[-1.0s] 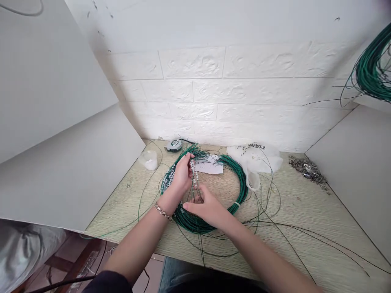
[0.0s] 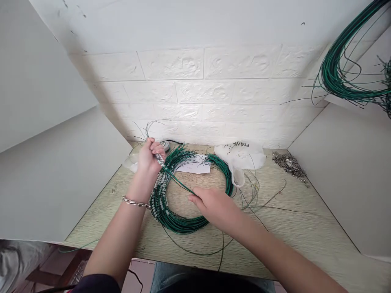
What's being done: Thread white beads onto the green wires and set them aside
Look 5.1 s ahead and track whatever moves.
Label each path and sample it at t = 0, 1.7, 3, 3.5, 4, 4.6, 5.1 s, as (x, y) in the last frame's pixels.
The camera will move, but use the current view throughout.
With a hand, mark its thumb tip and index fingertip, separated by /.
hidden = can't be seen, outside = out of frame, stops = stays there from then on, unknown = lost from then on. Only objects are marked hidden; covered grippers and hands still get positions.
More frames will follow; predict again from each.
bunch of green wires with white beads: (164, 165) (162, 174) (170, 183) (179, 185) (189, 182) (199, 181) (197, 178)
long loose green wire: hidden (264, 205) (262, 138) (253, 123) stops
left hand: (151, 139)/(151, 142) (160, 145)/(158, 147) (169, 155)/(168, 157) (177, 156)/(178, 159) (182, 157)/(185, 159) (191, 163)/(194, 160) (187, 161)/(193, 159)
right hand: (189, 198)/(195, 206) (282, 251)/(270, 248) (221, 181)/(220, 181) (192, 185)/(193, 199) (190, 194)/(192, 205) (203, 187)/(200, 196) (204, 186)/(197, 193)

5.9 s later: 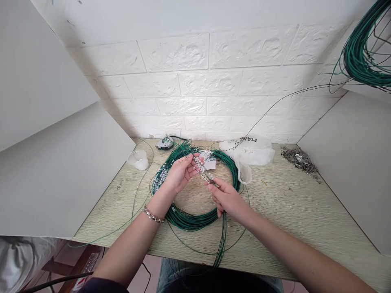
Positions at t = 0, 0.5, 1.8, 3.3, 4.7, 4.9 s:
bunch of green wires with white beads: (205, 174) (203, 169) (199, 176) (199, 179) (192, 180) (195, 181)
left hand: (192, 155)/(199, 155) (189, 152)/(195, 150) (184, 151)/(189, 149) (185, 152)/(189, 149) (176, 149)/(179, 148) (177, 150)/(181, 149)
right hand: (206, 186)/(204, 185) (211, 180)/(207, 186) (205, 187)/(202, 195) (207, 184)/(205, 189) (208, 192)/(208, 185) (209, 191)/(214, 188)

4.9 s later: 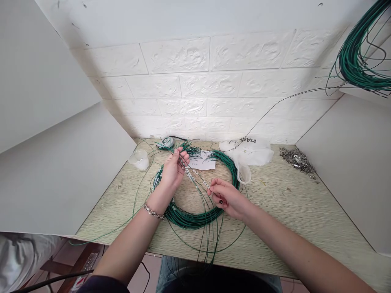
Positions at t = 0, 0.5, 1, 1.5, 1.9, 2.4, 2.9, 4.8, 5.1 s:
bunch of green wires with white beads: (195, 180) (194, 178) (195, 176) (197, 177) (200, 177) (197, 180) (193, 185) (290, 155) (285, 155)
left hand: (178, 150)/(181, 149) (178, 152)/(182, 149) (177, 151)/(181, 149) (180, 151)/(184, 149) (184, 151)/(189, 151) (182, 152)/(185, 149) (170, 148)/(174, 147) (304, 108)/(301, 120) (287, 120)/(283, 129)
right hand: (209, 190)/(214, 187) (199, 185)/(209, 197) (201, 190)/(200, 194) (203, 185)/(203, 194) (205, 183)/(206, 191) (203, 189)/(203, 197) (202, 192)/(202, 200) (338, 239)/(328, 245) (341, 232)/(330, 237)

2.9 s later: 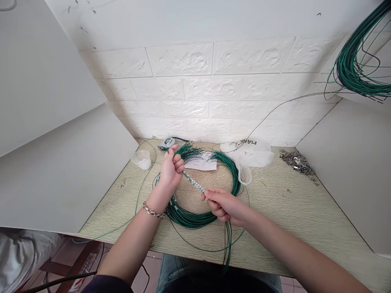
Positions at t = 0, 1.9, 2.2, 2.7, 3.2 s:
bunch of green wires with white beads: (195, 184) (306, 153) (298, 153) (317, 154) (322, 155)
left hand: (173, 148)/(177, 147) (304, 111)/(300, 123) (287, 123)/(284, 131) (281, 144)/(283, 143) (285, 155)/(285, 157)
right hand: (204, 191)/(204, 199) (337, 238)/(327, 245) (340, 232)/(329, 237) (325, 234)/(318, 238) (332, 222)/(326, 228)

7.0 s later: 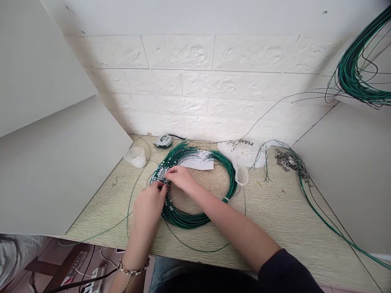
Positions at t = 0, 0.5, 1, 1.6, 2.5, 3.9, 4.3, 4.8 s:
single green wire with white beads: hidden (167, 181) (167, 182) (165, 176) (209, 171) (211, 172) stops
left hand: (165, 185)/(164, 188) (164, 183)/(162, 186) (164, 182)/(163, 187) (165, 168)/(166, 175) (211, 152)/(209, 155) (208, 161)/(207, 154) (207, 160)/(208, 155) (211, 164)/(211, 155)
right hand: (167, 177)/(166, 178) (171, 175)/(172, 179) (170, 176)/(172, 183) (167, 179)/(170, 186) (209, 181)/(206, 190) (214, 182)/(208, 180) stops

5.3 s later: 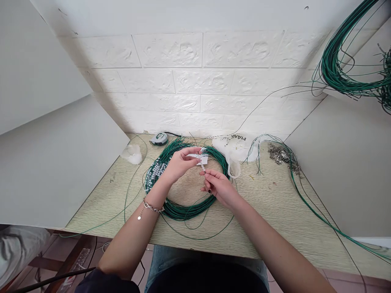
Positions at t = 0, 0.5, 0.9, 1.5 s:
left hand: (202, 161)/(202, 149) (202, 163)/(203, 149) (203, 166)/(204, 149) (206, 170)/(206, 150)

